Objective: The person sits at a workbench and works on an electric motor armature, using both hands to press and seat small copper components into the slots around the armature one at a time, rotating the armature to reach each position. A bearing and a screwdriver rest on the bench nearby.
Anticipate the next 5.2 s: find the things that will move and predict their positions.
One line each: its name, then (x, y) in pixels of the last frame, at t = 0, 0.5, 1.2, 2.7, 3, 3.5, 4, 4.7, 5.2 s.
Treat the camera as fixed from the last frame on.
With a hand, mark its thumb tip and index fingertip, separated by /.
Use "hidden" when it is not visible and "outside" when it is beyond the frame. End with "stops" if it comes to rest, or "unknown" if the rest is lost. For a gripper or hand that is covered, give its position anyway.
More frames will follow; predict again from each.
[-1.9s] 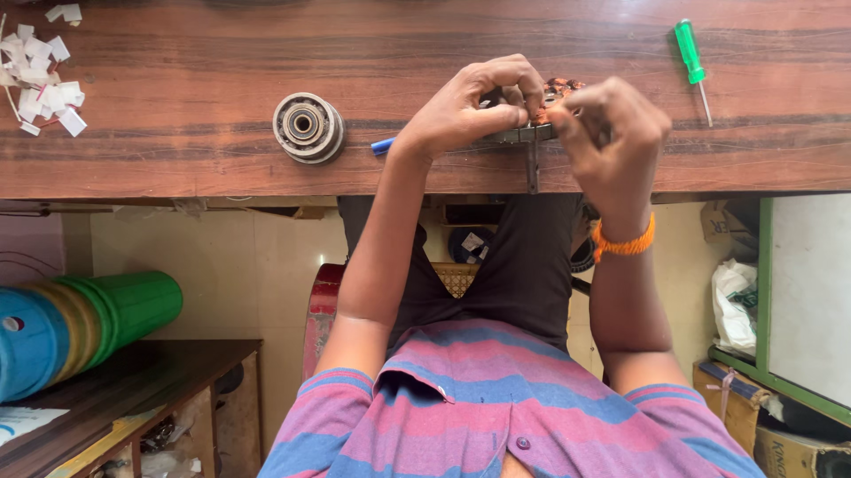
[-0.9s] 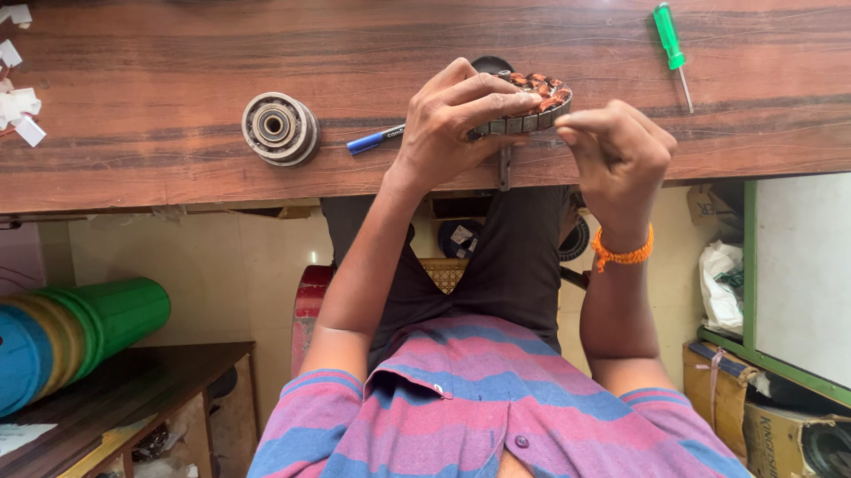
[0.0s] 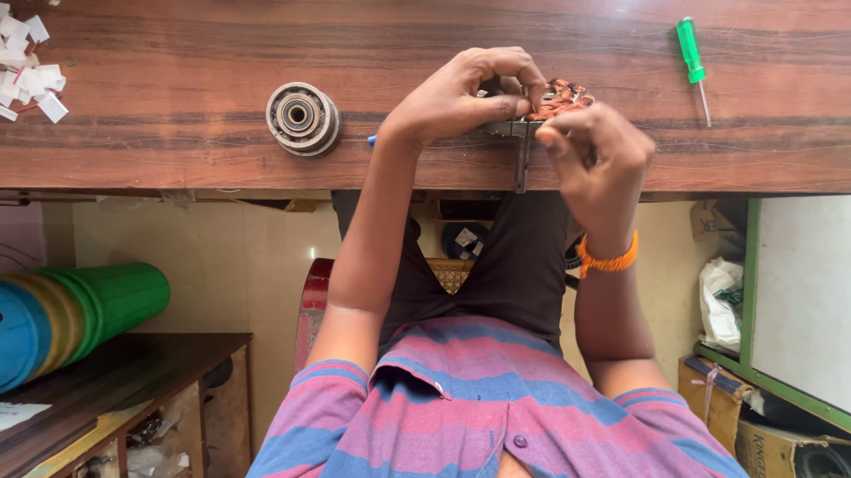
left hand: (523, 110)/(531, 100) (546, 149)/(561, 99) (562, 120)/(553, 67) (553, 151)/(560, 101) (545, 146)/(557, 105) (572, 102)/(556, 69) (514, 112)/(531, 105) (554, 142)/(567, 100) (576, 98)/(565, 55)
right hand: (541, 125)/(556, 132) (544, 150)/(550, 156) (569, 77)/(579, 73) (548, 157)/(557, 167) (582, 140)/(596, 138) (569, 71)/(581, 67) (537, 141)/(553, 142) (591, 129)/(600, 125) (571, 63)/(588, 63)

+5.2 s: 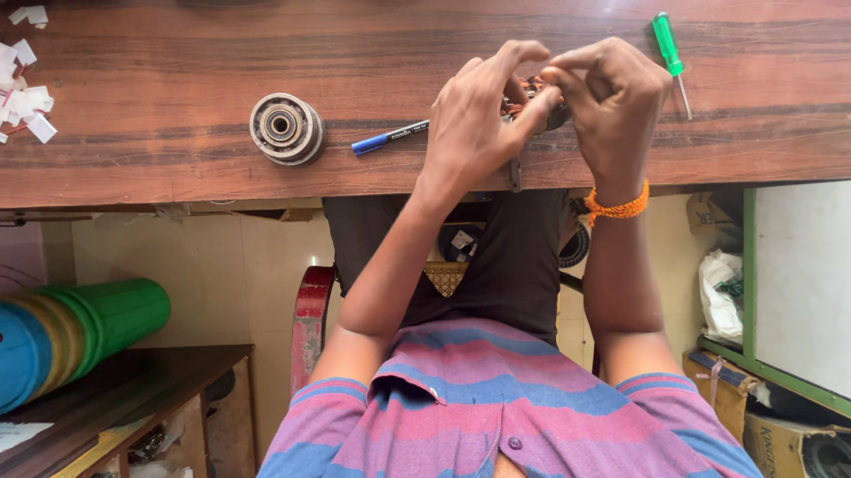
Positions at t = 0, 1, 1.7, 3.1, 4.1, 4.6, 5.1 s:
left hand: (554, 97)/(540, 55) (536, 144)/(546, 102) (550, 142)/(535, 103) (540, 141)/(541, 103) (543, 138)/(534, 103) (506, 115)/(518, 103) (538, 141)/(542, 97)
right hand: (547, 63)/(564, 62) (561, 144)/(569, 144) (546, 74)/(554, 73) (570, 119)/(579, 122) (546, 67)/(553, 71) (529, 123)/(554, 125) (534, 149)/(534, 157)

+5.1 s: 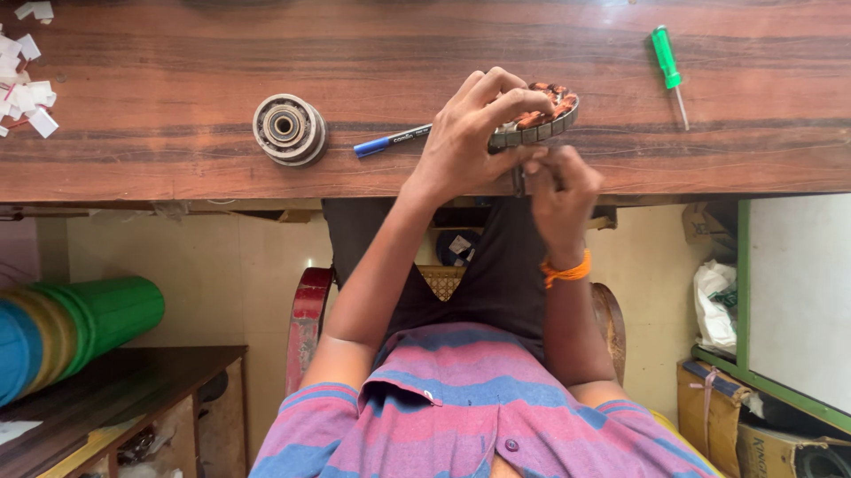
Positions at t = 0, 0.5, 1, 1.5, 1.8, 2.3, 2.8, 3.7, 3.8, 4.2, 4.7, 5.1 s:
left hand: (538, 148)/(543, 105) (542, 144)/(547, 109) (541, 95)/(545, 63) (507, 122)/(517, 112) (541, 163)/(544, 106) (534, 152)/(541, 109) (540, 103)/(529, 49) (539, 148)/(544, 106) (538, 147)/(545, 110) (537, 148)/(544, 110) (542, 93)/(544, 81) (512, 119)/(517, 112)
right hand: (534, 156)/(533, 163) (559, 110)/(568, 105) (551, 69)/(563, 68) (520, 155)/(536, 160) (530, 159)/(537, 167) (557, 120)/(566, 121) (540, 69)/(559, 67) (549, 164)/(552, 166) (566, 156)/(573, 161) (558, 102)/(567, 110) (553, 63)/(574, 67) (515, 160)/(526, 166)

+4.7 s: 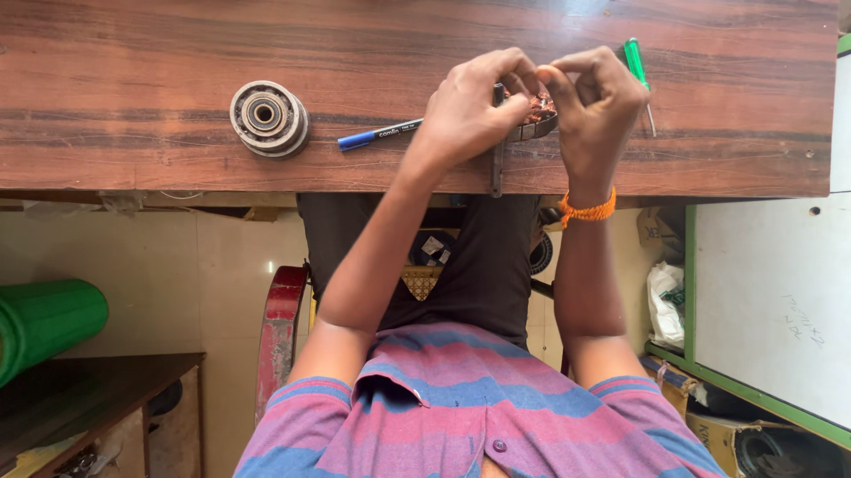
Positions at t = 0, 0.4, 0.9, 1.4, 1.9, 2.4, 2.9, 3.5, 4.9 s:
left hand: (529, 94)/(529, 82) (500, 118)/(504, 111) (525, 147)/(533, 107) (541, 135)/(525, 92) (494, 97)/(507, 93) (504, 121)/(514, 109) (528, 144)/(542, 104) (503, 156)/(506, 120) (526, 152)/(532, 115)
right hand: (539, 65)/(558, 71) (500, 158)/(509, 165) (554, 149)/(559, 147) (539, 88)/(544, 86) (548, 85)/(562, 99) (515, 153)/(525, 161) (524, 154)/(525, 155) (494, 167)/(492, 163) (523, 160)/(516, 155)

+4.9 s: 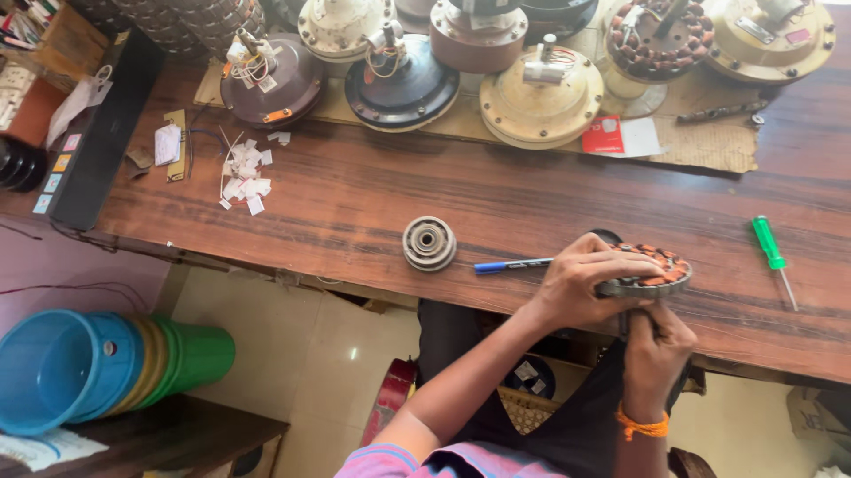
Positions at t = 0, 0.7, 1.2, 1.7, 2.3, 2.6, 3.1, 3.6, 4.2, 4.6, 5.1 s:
copper-wound motor armature with shaft: (638, 271) (638, 274) (627, 267) (622, 264) stops
left hand: (646, 302)/(655, 271) (648, 296)/(660, 254) (636, 288)/(645, 244) (612, 279)/(634, 261) (622, 289)/(633, 261) (622, 290)/(633, 258) (638, 253)/(626, 203) (619, 261)/(622, 253) (632, 289)/(633, 259) (643, 297)/(638, 260) (608, 254)/(617, 254)
right hand: (641, 308)/(633, 302) (605, 297)/(590, 287) (612, 301)/(601, 291) (638, 306)/(637, 305) (683, 246)/(680, 250) (661, 228)/(665, 235) (657, 207)/(661, 206) (624, 280)/(634, 283) (671, 292)/(678, 295) (650, 232)/(658, 235) (632, 258)/(643, 261)

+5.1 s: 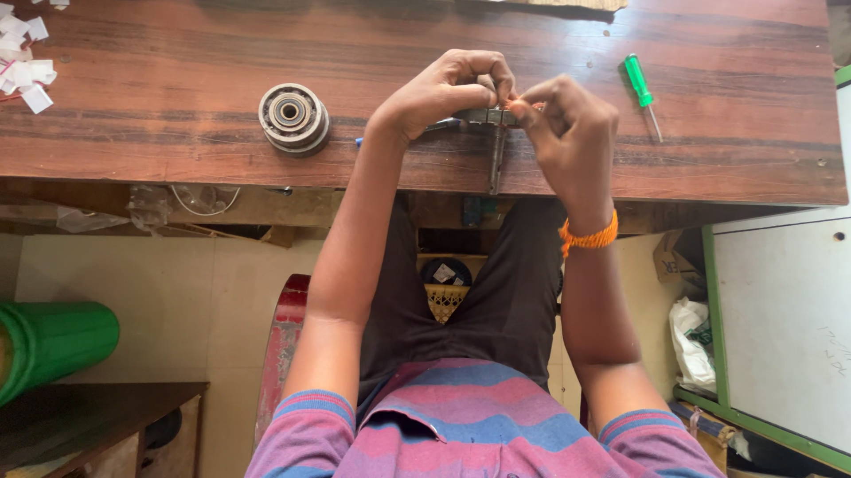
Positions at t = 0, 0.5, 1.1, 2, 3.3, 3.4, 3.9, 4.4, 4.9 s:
left hand: (493, 100)/(503, 100) (512, 96)/(511, 101) (524, 137)/(524, 102) (530, 87)/(535, 71) (526, 133)/(520, 103) (526, 132)/(520, 104) (530, 88)/(525, 70) (506, 96)/(510, 99) (504, 96)/(509, 98)
right hand: (517, 100)/(528, 102) (510, 126)/(516, 134) (538, 147)/(545, 150) (541, 51)/(562, 60) (545, 92)/(552, 97) (541, 87)/(547, 84) (529, 66)/(554, 74) (536, 110)/(551, 108) (490, 156)/(495, 159)

